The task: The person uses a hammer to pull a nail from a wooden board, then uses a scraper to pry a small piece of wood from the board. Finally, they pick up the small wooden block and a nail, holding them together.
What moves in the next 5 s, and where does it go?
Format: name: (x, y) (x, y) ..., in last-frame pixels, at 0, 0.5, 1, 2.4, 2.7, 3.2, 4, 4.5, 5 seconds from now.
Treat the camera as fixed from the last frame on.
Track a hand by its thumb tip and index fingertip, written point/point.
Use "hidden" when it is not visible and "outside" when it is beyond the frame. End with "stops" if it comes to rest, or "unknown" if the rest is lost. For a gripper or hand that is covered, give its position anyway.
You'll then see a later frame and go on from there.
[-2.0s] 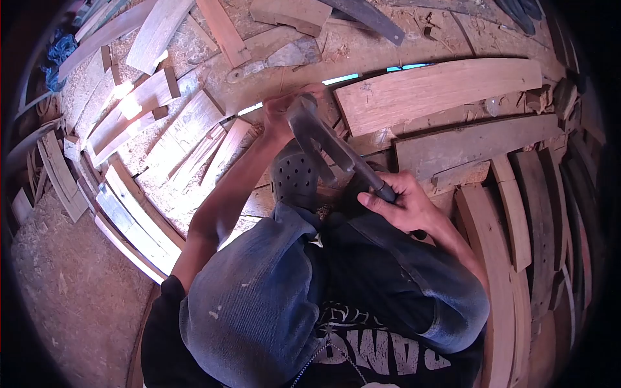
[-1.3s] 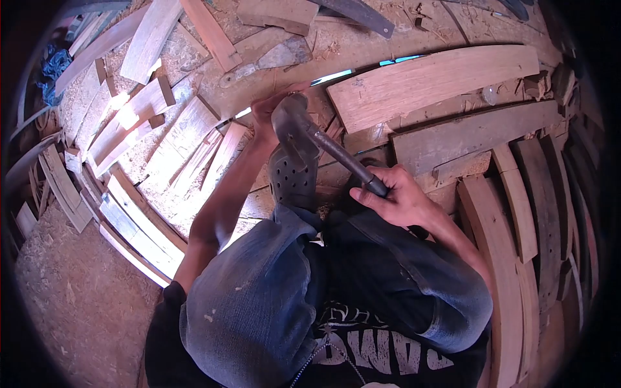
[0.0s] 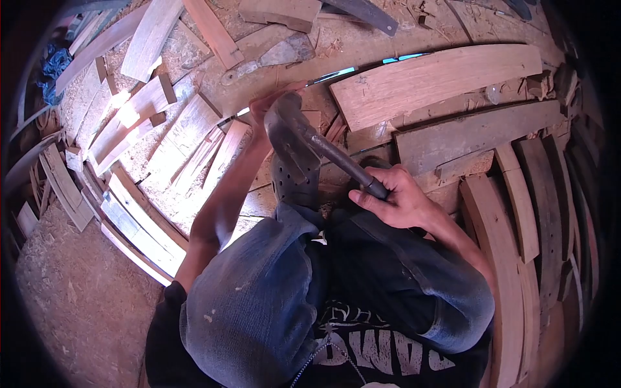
claw hammer: (332, 153) (329, 149) (321, 152) (328, 131) (327, 131) (328, 130) (333, 131) (334, 130) (343, 126)
left hand: (297, 99)/(297, 86) (294, 104)/(293, 87) (294, 89)/(294, 93) (301, 101)/(300, 83) (299, 85)/(306, 83) (303, 83)/(310, 81) (306, 98)/(308, 81) (305, 95)/(309, 82) (308, 87)/(312, 79)
right hand: (355, 196)/(355, 186) (349, 191)/(370, 192) (348, 191)/(348, 180) (348, 178)/(364, 181) (351, 177)/(354, 171) (353, 176)/(368, 178) (353, 178)/(370, 181) stops

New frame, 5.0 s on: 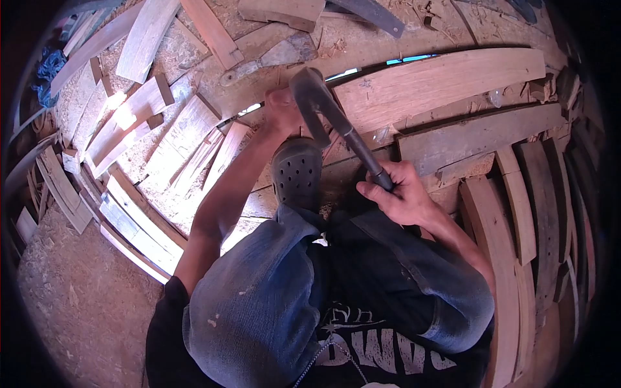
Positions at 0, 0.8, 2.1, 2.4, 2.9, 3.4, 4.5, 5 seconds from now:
claw hammer: (347, 133) (379, 118) (371, 119) (352, 126) (353, 125) (351, 126) (371, 117) (363, 122)
large metal nail: hidden (274, 86) (287, 88) (289, 93) (291, 96) (289, 96) (291, 84) (297, 87)
left hand: (310, 89)/(315, 81) (293, 74)/(299, 70) (303, 82)/(308, 77) (302, 82)/(303, 77) (304, 87)/(308, 81) (300, 87)/(301, 84) (307, 80)/(312, 75) (309, 83)/(311, 78)
right hand: (360, 184)/(375, 191) (376, 178)/(388, 184) (371, 179)/(387, 186) (364, 183)/(384, 190) (365, 185)/(383, 192) (362, 188)/(378, 194) (371, 177)/(383, 183) (368, 182)/(383, 189)

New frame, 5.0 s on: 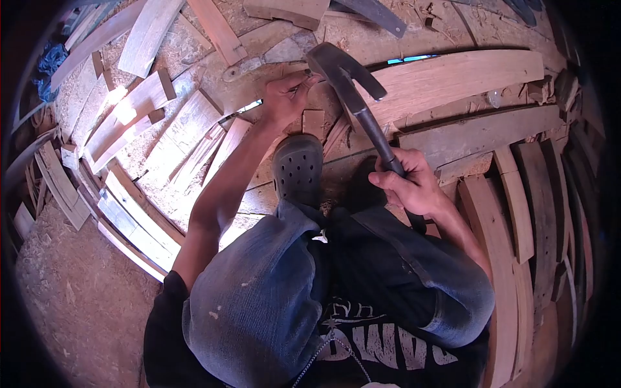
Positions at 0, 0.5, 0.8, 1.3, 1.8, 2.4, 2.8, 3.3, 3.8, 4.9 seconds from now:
claw hammer: (366, 117) (349, 125) (351, 128) (345, 135) (342, 145) (354, 174) (353, 173) (353, 173) (355, 172) (358, 176)
large metal nail: (300, 83) hidden hidden hidden hidden (269, 99) (305, 100) (305, 101) (305, 100) (321, 146)
left hand: (312, 80)/(314, 75) (314, 85)/(313, 78) (317, 84)/(321, 78) (309, 89)/(317, 76) (309, 91)/(314, 84) (275, 96)/(277, 104) (314, 103)/(309, 86) (315, 104)/(312, 84) (317, 104)/(311, 84) (340, 147)/(320, 147)
right hand: (370, 176)/(386, 184) (365, 182)/(379, 187) (365, 183)/(379, 187) (363, 186)/(374, 189) (360, 194)/(378, 193) (380, 208)/(389, 202) (380, 209)/(387, 203) (381, 209)/(385, 202) (380, 210)/(387, 203) (378, 208)/(383, 193)

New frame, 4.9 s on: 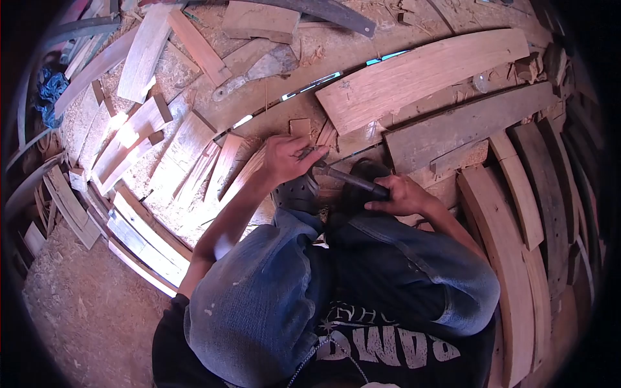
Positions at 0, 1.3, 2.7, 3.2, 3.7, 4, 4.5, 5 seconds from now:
claw hammer: (347, 178) (349, 187) (355, 185) (401, 205) (407, 219) (405, 212) (400, 214) (408, 203)
large metal nail: (306, 152) hidden hidden (347, 132) (371, 142) (370, 143) (352, 133) (334, 123)
small wooden block: (301, 129) (301, 129) (367, 123) hidden hidden hidden (379, 126) (379, 126)
left hand: (324, 151)/(305, 153) (274, 120)/(276, 132) (375, 135)/(380, 104) (373, 126)/(353, 138) (387, 139)/(368, 141) (387, 145)/(367, 146) (381, 159)/(376, 151) (362, 121)/(343, 133)
right hand: (369, 208)/(375, 193) (344, 190)/(352, 178) (349, 191)/(353, 186) (397, 217)/(398, 208) (404, 231)/(411, 226) (403, 221)/(405, 221) (400, 226)/(402, 220) (400, 218)/(409, 219)

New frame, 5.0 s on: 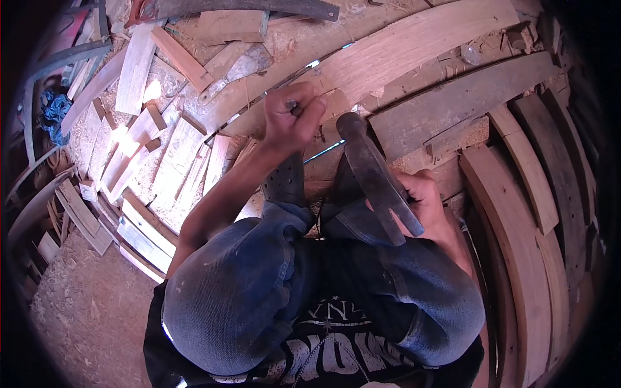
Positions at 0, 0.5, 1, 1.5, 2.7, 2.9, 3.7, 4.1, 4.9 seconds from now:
claw hammer: (382, 182) (416, 151) (484, 158) (473, 177) (451, 213) (459, 215) (445, 197) (467, 198) (443, 199)
large metal nail: (294, 108) (311, 116) (366, 144) (422, 134) (431, 168) (432, 173) (415, 137) (404, 119) (401, 131)
small wooden block: (335, 105) (331, 105) (392, 146) hidden (414, 136) stops
left hand: (323, 102)/(304, 117) (331, 126)/(317, 94) (366, 155)/(379, 125) (450, 144)/(423, 140) (438, 185)/(436, 173) (439, 182)/(436, 171) (440, 161)/(424, 160) (425, 119)/(413, 132) (417, 132)/(406, 140)
right hand: (374, 200)/(387, 201) (403, 169)/(403, 170) (464, 155)/(461, 166) (453, 179)/(449, 184) (447, 223)/(438, 225) (444, 225)/(437, 226) (430, 212)/(430, 219) (451, 208)/(436, 217) (426, 211)/(425, 212)

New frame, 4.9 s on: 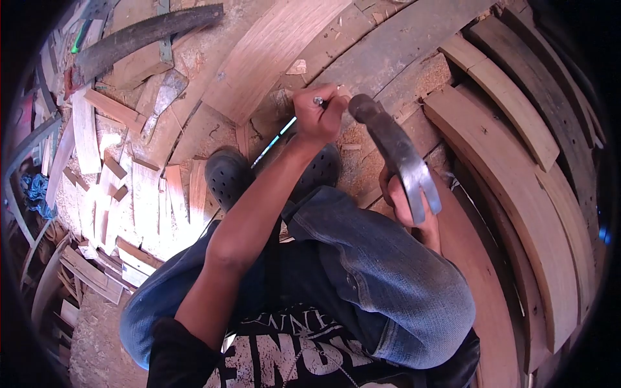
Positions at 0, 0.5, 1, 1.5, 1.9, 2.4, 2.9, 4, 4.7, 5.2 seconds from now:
claw hammer: (400, 163) (384, 176) (401, 146) (409, 134) (383, 138) (398, 135) (397, 135) (369, 89) (383, 114) (383, 114)
large metal nail: (320, 102) (309, 97) (297, 92) (275, 87) (300, 96) hidden hidden (320, 75) hidden hidden
small wooden block: (343, 94) (343, 94) (343, 94) (343, 94) (343, 94) (343, 94) hidden hidden (339, 109) (357, 106)
left hand: (340, 96)/(331, 110) (361, 114)/(344, 117) (312, 75)/(312, 100) (294, 70)/(287, 94) (321, 85)/(310, 105) (350, 112)/(331, 84) (345, 112)/(317, 92) (335, 80)/(309, 86) (347, 94)/(332, 102) (347, 93)/(343, 104)
right hand: (382, 184)/(381, 185) (382, 193)/(372, 189) (385, 168)/(385, 179) (389, 147)/(388, 168) (373, 153)/(373, 166) (381, 146)/(378, 158) (378, 142)/(382, 165) (362, 106)/(380, 93) (326, 141)/(355, 73) (341, 142)/(373, 76)

